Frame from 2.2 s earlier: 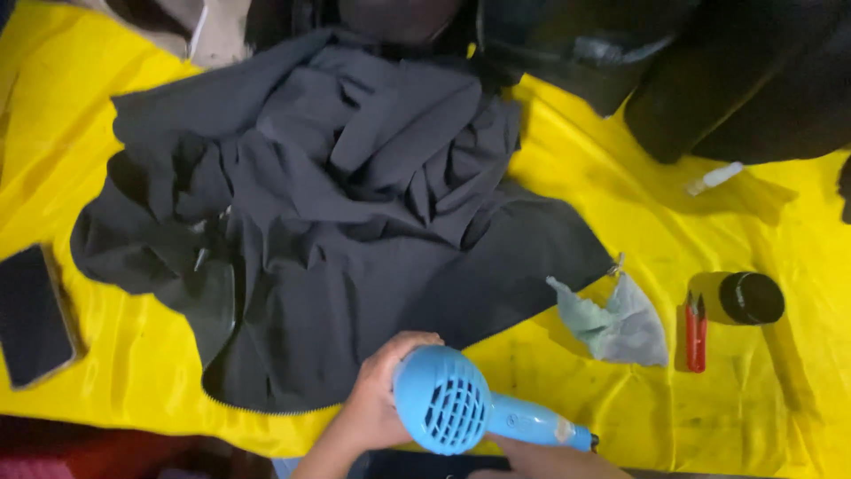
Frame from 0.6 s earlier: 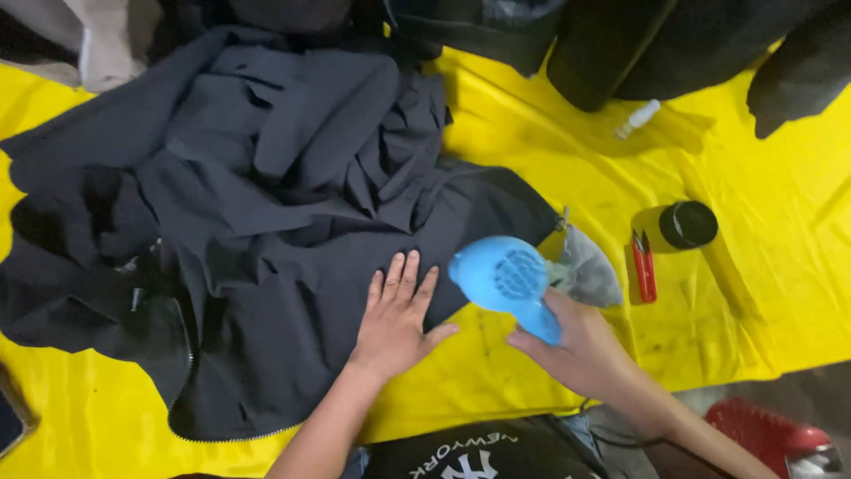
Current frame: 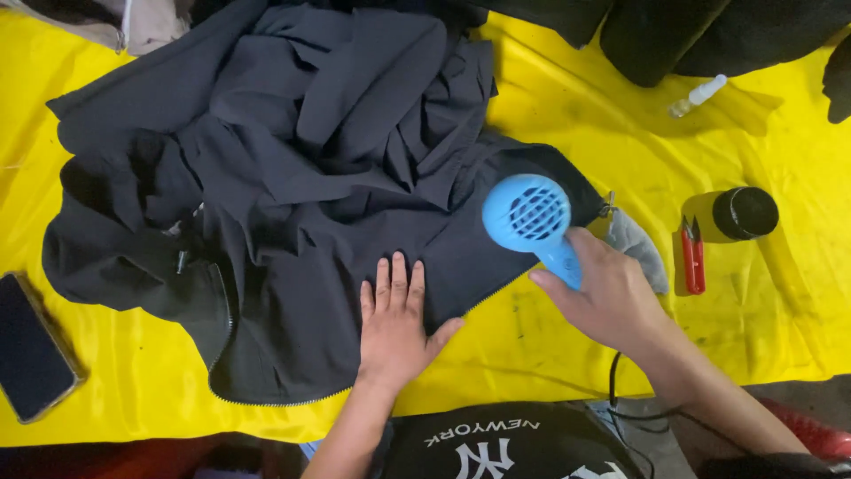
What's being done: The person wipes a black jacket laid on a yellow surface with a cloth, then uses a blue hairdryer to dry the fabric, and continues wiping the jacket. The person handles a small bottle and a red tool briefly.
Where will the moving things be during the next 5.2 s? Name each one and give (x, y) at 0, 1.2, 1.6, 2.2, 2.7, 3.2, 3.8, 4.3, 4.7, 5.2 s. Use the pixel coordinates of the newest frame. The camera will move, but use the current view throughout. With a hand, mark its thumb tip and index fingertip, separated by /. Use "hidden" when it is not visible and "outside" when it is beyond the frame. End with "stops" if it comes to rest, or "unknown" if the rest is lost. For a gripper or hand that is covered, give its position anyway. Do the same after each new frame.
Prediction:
blue hairdryer: (531, 222) (652, 200) (587, 199) (520, 241) (556, 221) (631, 242) (626, 189) (560, 185) (537, 235) (570, 228)
left hand: (464, 318)/(419, 264) (494, 284)/(489, 247) (322, 255)/(347, 235) (330, 255)/(352, 235) (327, 256)/(351, 236) (326, 254)/(352, 235) (479, 305)/(462, 262) (466, 315)/(459, 275) (404, 297)/(409, 278) (402, 297)/(408, 280)
right hand: (532, 281)/(556, 255) (648, 266)/(672, 237) (594, 261)/(612, 235) (544, 296)/(558, 270) (572, 277)/(588, 254) (662, 294)/(670, 286) (639, 251)/(649, 243) (582, 243)/(588, 228) (574, 281)/(565, 266) (602, 281)/(604, 254)

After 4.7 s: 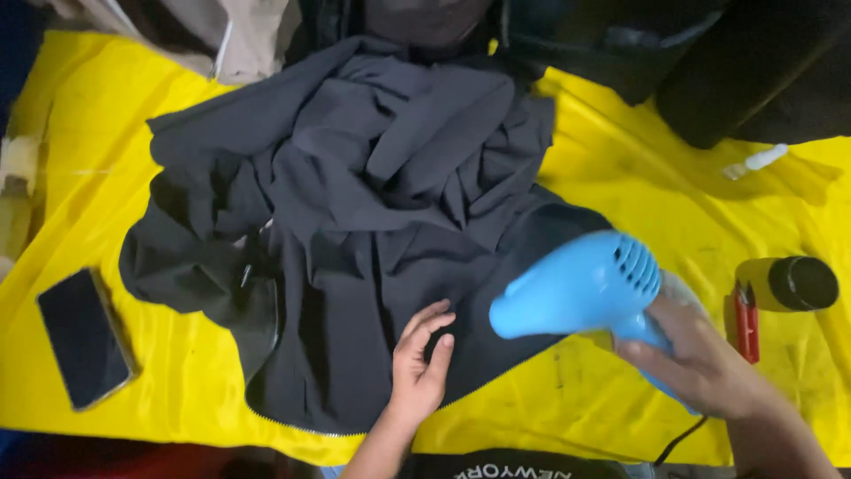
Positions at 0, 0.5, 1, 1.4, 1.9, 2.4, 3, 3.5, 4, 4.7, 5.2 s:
blue hairdryer: (588, 290) (619, 284) (692, 261) (709, 278) (635, 319) (612, 225) (569, 300) (537, 334) (592, 324) outside hidden
left hand: (448, 337)/(454, 318) (445, 336)/(452, 320) (452, 340)/(458, 324) (472, 349)/(477, 330) (478, 348)/(482, 331) (486, 355)/(484, 329) (477, 349)/(472, 325) (386, 339)/(376, 309) (381, 341)/(365, 308) (489, 371)/(481, 328) (495, 372)/(485, 329)
right hand: (625, 341)/(615, 324) (651, 343)/(653, 314) (696, 325)/(724, 316) (721, 345)/(754, 320) (675, 375)/(676, 356) (621, 291)/(645, 279) (596, 352)/(598, 334) (546, 387)/(552, 366) (597, 377)/(588, 361) outside unknown

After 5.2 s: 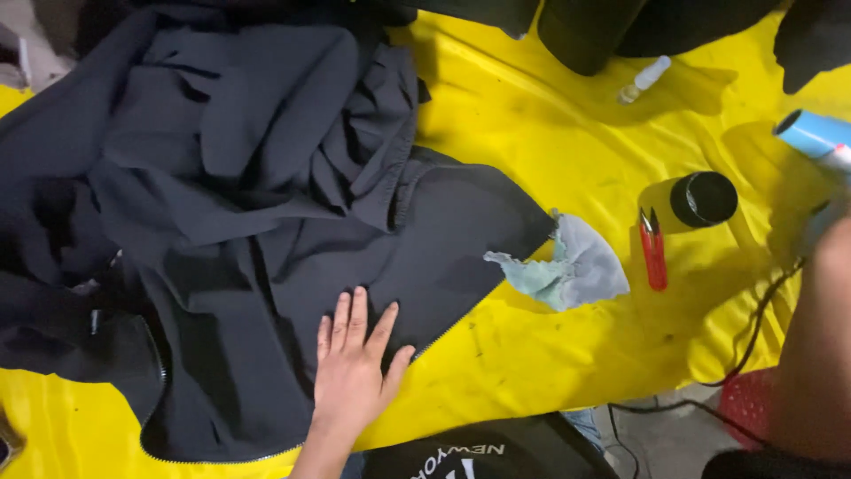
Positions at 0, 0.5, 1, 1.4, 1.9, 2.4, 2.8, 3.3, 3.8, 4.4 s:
grey-green wiping cloth: (569, 269) (556, 233) (504, 252) (466, 283) (465, 283) (467, 296) (510, 228) (500, 203) (496, 198) (442, 212)
left hand: (410, 348)/(395, 306) (399, 354)/(390, 324) (397, 354)/(396, 332) (400, 352)/(396, 330) (403, 351)/(397, 327) (403, 355)/(396, 330) (407, 354)/(400, 326) (405, 355)/(398, 327) stops

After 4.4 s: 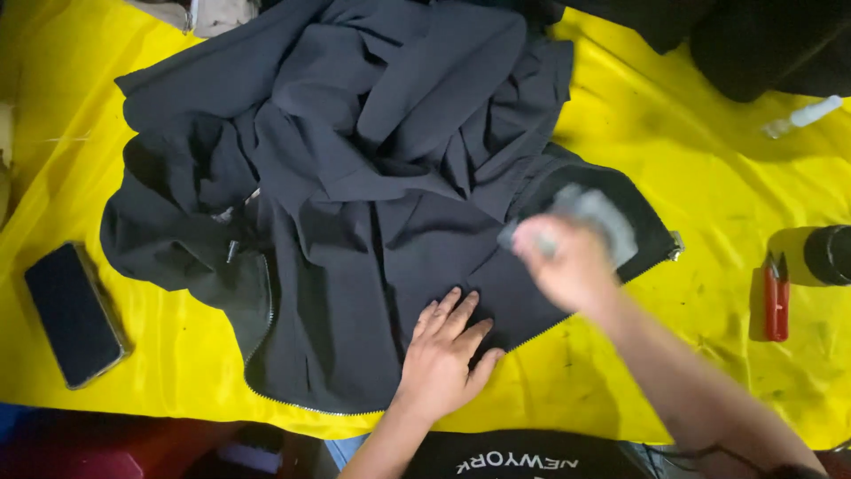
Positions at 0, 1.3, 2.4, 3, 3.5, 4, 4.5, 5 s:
grey-green wiping cloth: (589, 222) (566, 264) (576, 237) (611, 206) (592, 210) (580, 234) (597, 255) (611, 285)
right hand: (519, 244)/(514, 239) (501, 305)/(494, 300) (513, 270)/(504, 274) (552, 218)/(533, 216) (527, 239)/(518, 241) (513, 267)/(504, 269) (533, 289)/(525, 293) (563, 325)/(547, 322)

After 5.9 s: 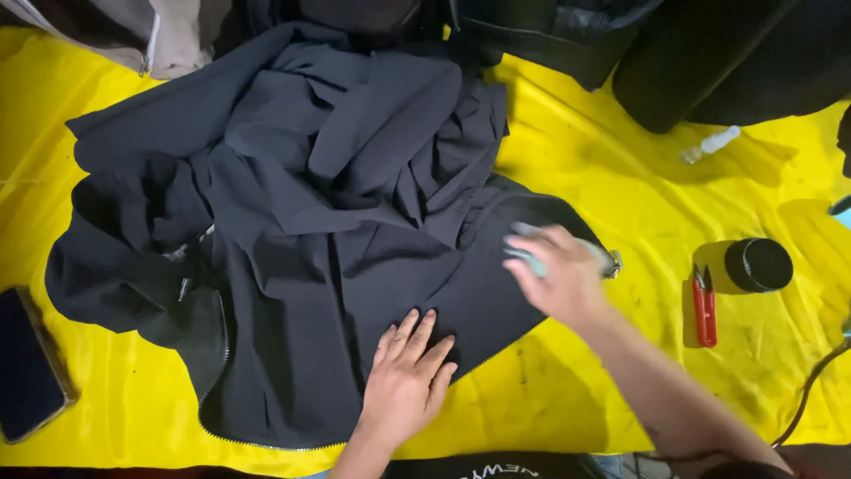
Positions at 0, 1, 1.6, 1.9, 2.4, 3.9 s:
grey-green wiping cloth: (558, 251) (582, 244) (550, 245) (553, 236) (582, 232) (568, 237)
black hooded jacket: (310, 236) (328, 232) stops
left hand: (451, 363)/(453, 340) (480, 331)/(478, 300) (475, 318)/(467, 284) (465, 311)/(447, 280) (468, 311)/(449, 279) (467, 319)/(450, 283)
right hand: (511, 258)/(513, 238) (508, 270)/(518, 265) (485, 280)/(491, 283) (485, 261)/(488, 253) (506, 230)/(507, 228) (493, 237)/(492, 237)

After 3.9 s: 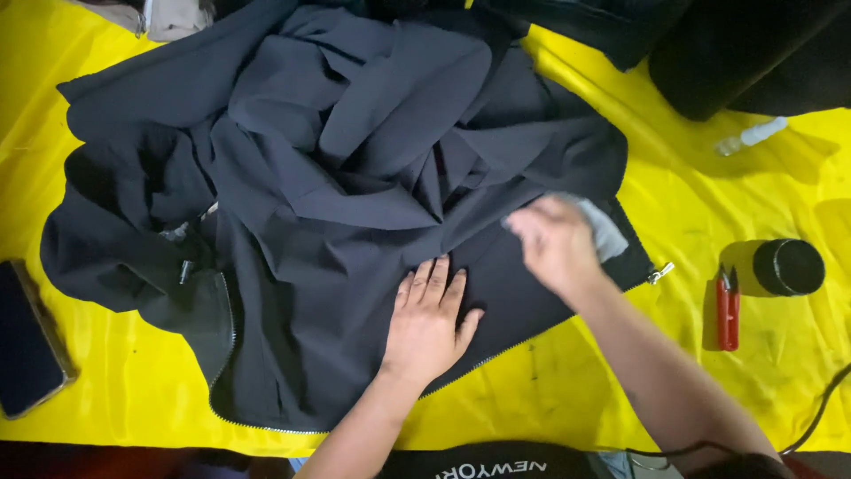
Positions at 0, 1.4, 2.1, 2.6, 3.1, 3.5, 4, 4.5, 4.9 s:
grey-green wiping cloth: (590, 229) (590, 240) (609, 249) (593, 272) (595, 275) (571, 295) (631, 237) (618, 205) (590, 213)
left hand: (479, 310)/(463, 272) (483, 336)/(475, 298) (486, 346)/(484, 313) (493, 354)/(490, 319) (492, 356)/(487, 324) (491, 353)/(486, 323) (492, 351)/(487, 320) (501, 347)/(491, 301) (540, 276)/(540, 248)
right hand: (510, 225)/(509, 225) (527, 238)/(525, 235) (548, 231)/(549, 223) (529, 281)/(526, 287) (530, 281)/(532, 286) (500, 312)/(499, 308) (563, 223)/(570, 220) (548, 189)/(552, 185) (580, 198)/(581, 193)

